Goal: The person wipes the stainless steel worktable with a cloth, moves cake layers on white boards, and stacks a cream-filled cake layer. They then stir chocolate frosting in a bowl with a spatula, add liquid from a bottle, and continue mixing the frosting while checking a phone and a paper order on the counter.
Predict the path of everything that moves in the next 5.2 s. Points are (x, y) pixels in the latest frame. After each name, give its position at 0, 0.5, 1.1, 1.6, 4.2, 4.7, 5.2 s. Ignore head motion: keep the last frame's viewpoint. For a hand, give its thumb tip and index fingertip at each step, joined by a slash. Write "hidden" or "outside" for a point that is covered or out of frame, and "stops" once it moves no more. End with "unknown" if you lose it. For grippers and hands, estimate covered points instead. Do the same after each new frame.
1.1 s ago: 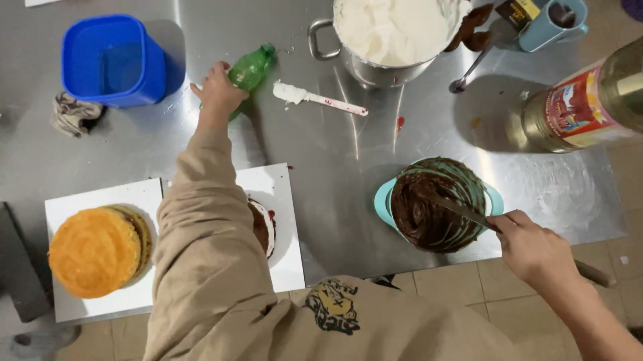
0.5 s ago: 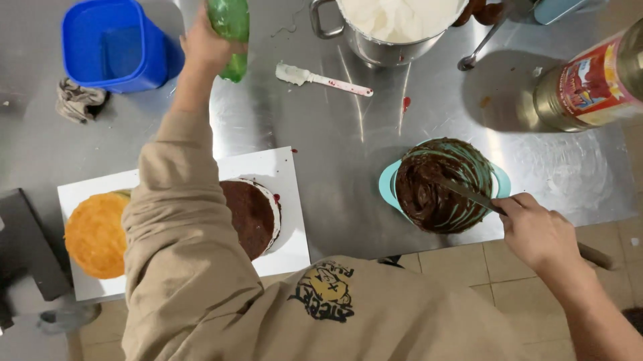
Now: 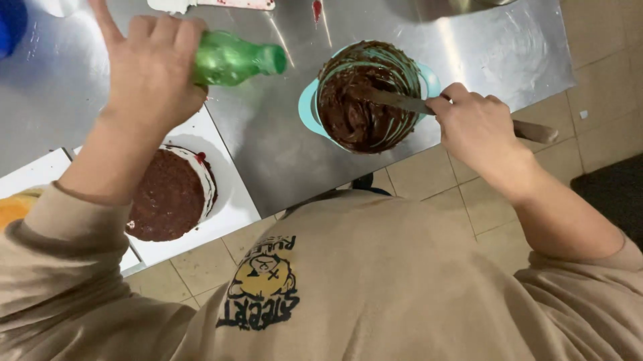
green plastic bottle: (213, 58) (268, 90) (303, 93) (303, 104) outside stops
crumpled beige cloth: hidden hidden hidden hidden outside (21, 87) (284, 80)
long metal spatula with wooden handle: (447, 111) (482, 115) (475, 111) (470, 110) (484, 119) (450, 105) (453, 96)
left hand: (179, 64)/(184, 40) (268, 90)/(281, 79) (304, 90)/(317, 82) (283, 102)/(318, 90) outside outside (290, 102)/(279, 89)
right hand: (447, 116)/(434, 105) (470, 119)/(461, 110) (466, 116)/(459, 110) (467, 113)/(455, 108) (497, 124)/(495, 110) (451, 107)/(435, 97) (464, 104)/(446, 97)

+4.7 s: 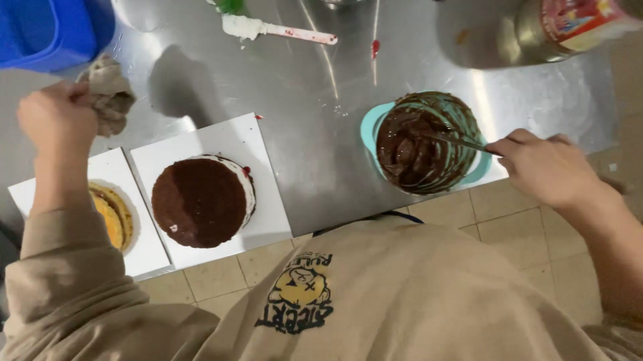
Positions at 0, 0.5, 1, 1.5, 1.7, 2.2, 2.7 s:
crumpled beige cloth: (104, 95) (340, 111) (334, 101) (336, 106) (326, 112) stops
long metal spatula with wooden handle: (507, 154) (511, 146) (515, 144) (522, 145) (517, 142) (531, 144) (539, 164)
left hand: (80, 107)/(81, 94) (344, 132)/(335, 119) (332, 107)/(340, 98) (332, 108)/(323, 103) (347, 120)/(328, 96) (384, 122)/(390, 109) (398, 145)/(395, 116)
right hand: (509, 157)/(491, 145) (522, 155)/(503, 146) (525, 153)/(503, 145) (502, 155)/(487, 139) (520, 147)/(486, 133) (531, 152)/(506, 140) (531, 172)/(493, 140)

